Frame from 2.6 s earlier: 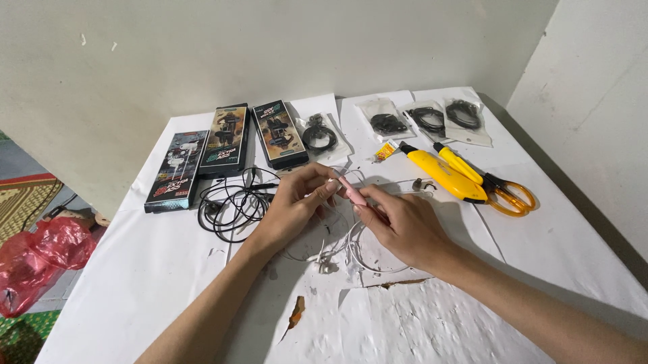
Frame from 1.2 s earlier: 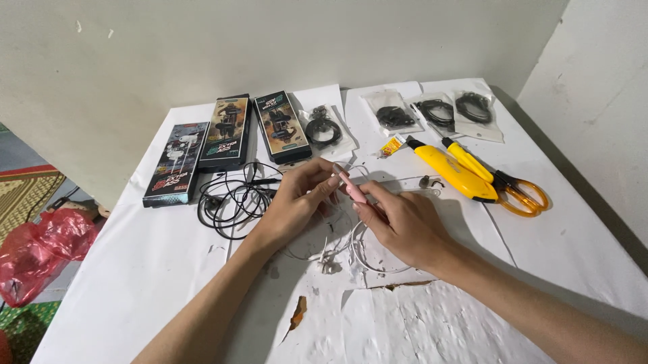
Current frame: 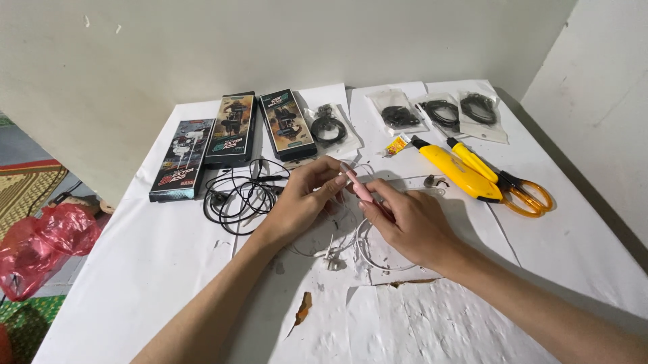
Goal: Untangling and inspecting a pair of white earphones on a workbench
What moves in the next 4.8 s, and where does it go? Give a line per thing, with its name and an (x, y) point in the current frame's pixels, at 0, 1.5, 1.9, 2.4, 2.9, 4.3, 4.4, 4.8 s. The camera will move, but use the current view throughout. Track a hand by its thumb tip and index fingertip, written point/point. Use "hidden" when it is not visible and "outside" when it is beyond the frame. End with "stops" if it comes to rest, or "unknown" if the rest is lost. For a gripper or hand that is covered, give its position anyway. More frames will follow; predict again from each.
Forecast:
pink craft knife: (361, 191) (365, 191) (366, 191) (363, 193) (367, 189) (373, 198) stops
left hand: (344, 177)/(351, 177) (349, 178)/(354, 177) (351, 177)/(352, 172) (352, 180)/(355, 175) (354, 183)/(353, 180) (364, 213)/(361, 192) (363, 209)/(361, 192) (358, 202)/(358, 185)
right hand: (365, 205)/(363, 198) (367, 202)/(366, 198) (369, 199)/(367, 199) (365, 204)/(363, 203) (367, 197)/(367, 200) (361, 203)/(366, 202) (360, 198)/(371, 204) (366, 196)/(380, 211)

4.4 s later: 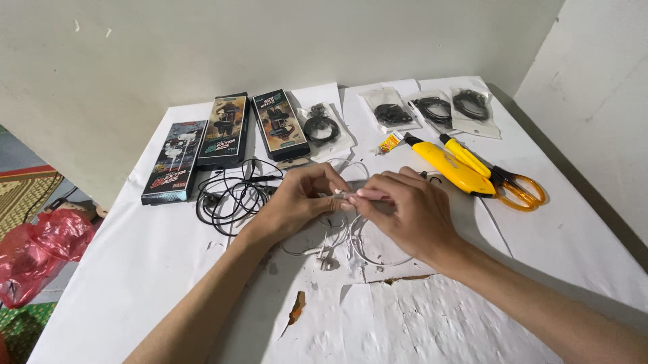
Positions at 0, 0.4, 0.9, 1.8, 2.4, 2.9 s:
left hand: (357, 208)/(354, 190) (351, 200)/(351, 183) (351, 206)/(353, 193) (350, 199)/(348, 183) (345, 197)/(346, 182) (345, 196)/(347, 185)

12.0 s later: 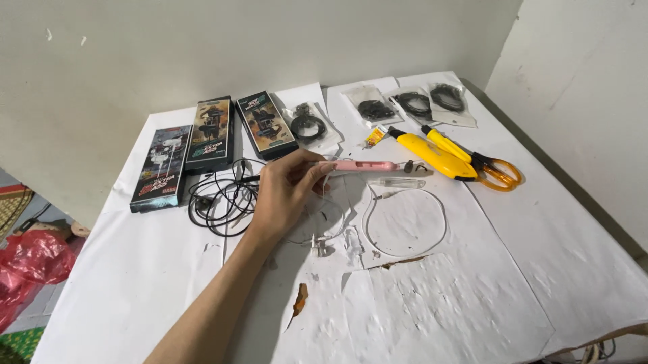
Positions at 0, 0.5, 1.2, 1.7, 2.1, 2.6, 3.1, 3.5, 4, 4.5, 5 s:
pink craft knife: (359, 166) (361, 166) (359, 170) (356, 178) (399, 161) (419, 149) (416, 147) (374, 148) (360, 170) (354, 173) (348, 177)
left hand: (330, 162)/(330, 163) (329, 162)/(331, 164) (330, 168)/(331, 171) (338, 176)/(337, 172) (333, 173)/(333, 170) (334, 174)/(335, 172) (334, 173)/(335, 171) (333, 171)/(335, 167) (336, 176)/(334, 169) (335, 181)/(334, 165) (339, 185)/(335, 171)

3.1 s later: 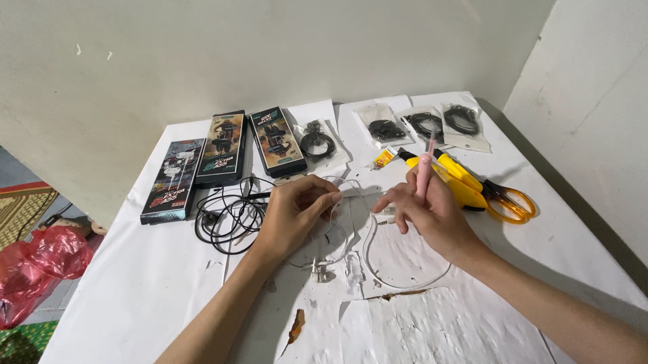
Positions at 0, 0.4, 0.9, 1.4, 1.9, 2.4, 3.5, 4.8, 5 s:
pink craft knife: (424, 172) (380, 173) (364, 195) (358, 197) (353, 201) (355, 201) (359, 203) stops
left hand: (339, 195)/(340, 193) (338, 193)/(340, 189) (341, 198)/(340, 191) (340, 203)/(339, 187) (344, 207)/(341, 192) (346, 208)/(343, 196) (343, 207)/(341, 194) (340, 205)/(340, 190) (339, 203)/(340, 190)
right hand: (401, 183)/(413, 189) (371, 180)/(363, 190) (361, 196)/(351, 190) (360, 201)/(350, 196) (357, 198)/(349, 194) (354, 205)/(349, 203) (354, 203)/(352, 205) (355, 206)/(357, 201) (355, 204)/(361, 203)

